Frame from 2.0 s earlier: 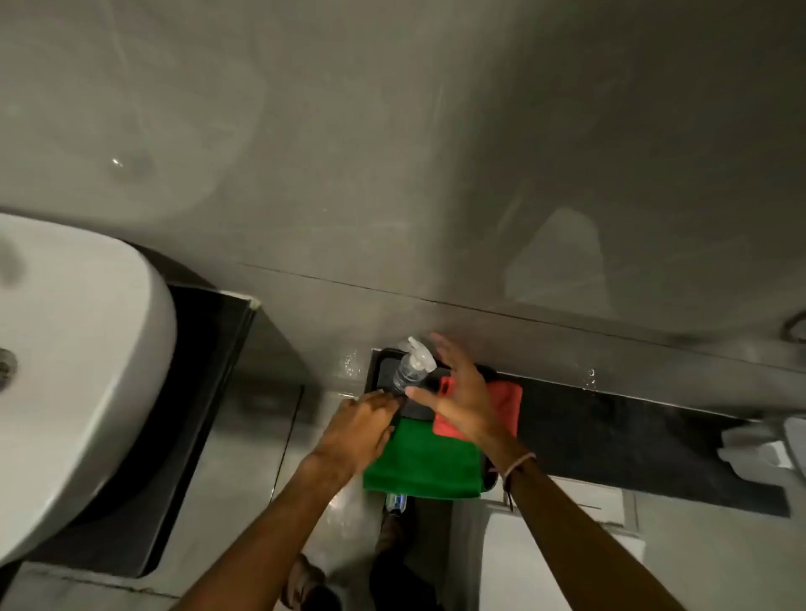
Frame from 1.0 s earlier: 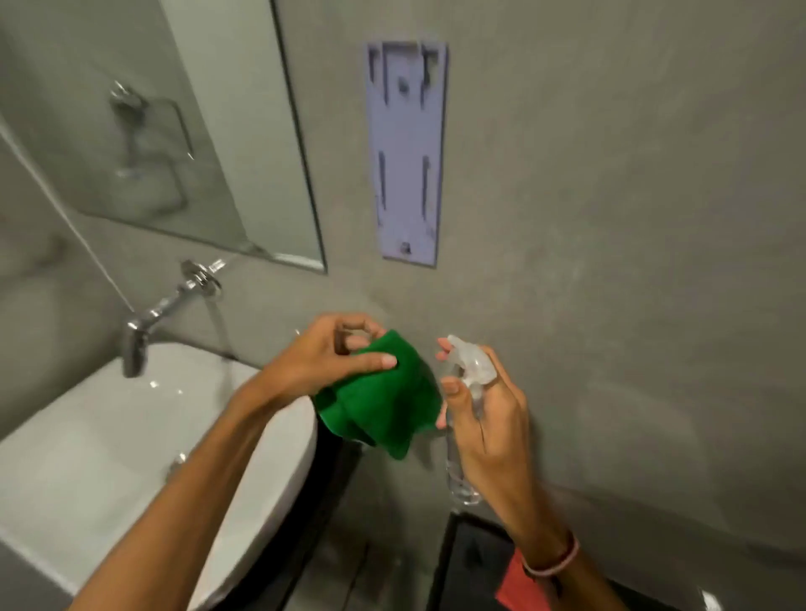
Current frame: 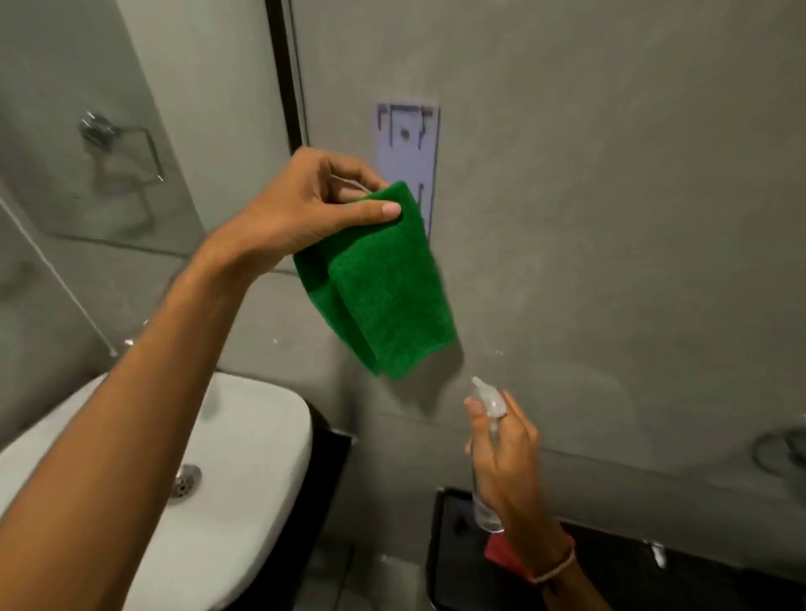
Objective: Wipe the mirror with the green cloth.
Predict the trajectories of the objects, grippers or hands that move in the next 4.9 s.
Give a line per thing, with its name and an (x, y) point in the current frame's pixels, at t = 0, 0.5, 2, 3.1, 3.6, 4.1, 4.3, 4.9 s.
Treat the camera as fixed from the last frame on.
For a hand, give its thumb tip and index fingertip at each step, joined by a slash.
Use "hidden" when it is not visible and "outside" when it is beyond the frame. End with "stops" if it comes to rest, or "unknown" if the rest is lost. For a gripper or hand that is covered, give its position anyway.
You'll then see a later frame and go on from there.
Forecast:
green cloth: (378, 283) (378, 432) outside (52, 160) outside (240, 214) outside outside
clear spray bottle: (487, 456) (486, 502) hidden hidden hidden hidden hidden hidden
left hand: (392, 211)/(388, 208) (385, 394)/(383, 389) unknown
right hand: (477, 396)/(466, 383) (489, 461)/(483, 458) outside outside outside outside outside outside

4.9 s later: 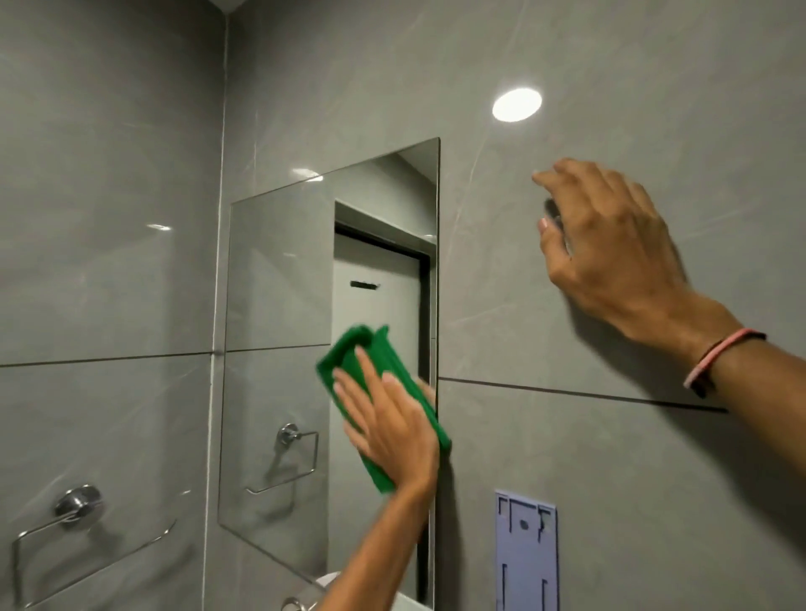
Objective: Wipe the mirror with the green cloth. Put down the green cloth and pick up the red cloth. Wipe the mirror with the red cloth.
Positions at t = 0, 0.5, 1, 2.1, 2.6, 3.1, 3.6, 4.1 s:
green cloth: (378, 401) (492, 181) (624, 350) outside outside outside hidden hidden
red cloth: hidden hidden hidden outside outside outside (274, 337) (403, 184)
left hand: (386, 381)/(355, 352) (523, 173)/(474, 119) (598, 453)/(559, 380) outside outside unknown
right hand: (548, 223)/(544, 175) (564, 142)/(576, 115) (694, 321)/(702, 331) unknown

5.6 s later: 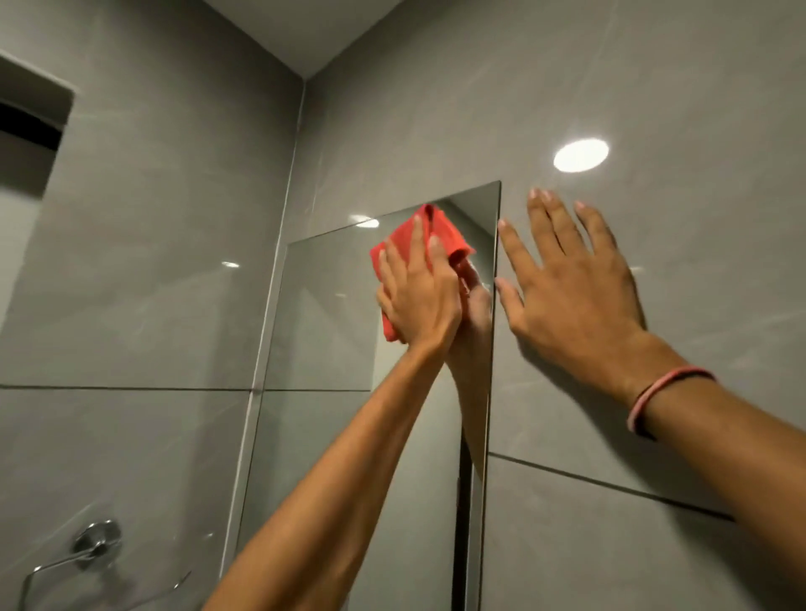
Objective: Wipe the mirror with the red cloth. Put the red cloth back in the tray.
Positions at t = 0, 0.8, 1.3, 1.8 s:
red cloth: (419, 258) (394, 569) (558, 185) outside
left hand: (427, 242)/(411, 217) (385, 539)/(342, 537) (581, 210)/(534, 153) outside/(727, 570)
right hand: (524, 262)/(541, 187) (502, 280)/(517, 215) (560, 126)/(573, 141) outside

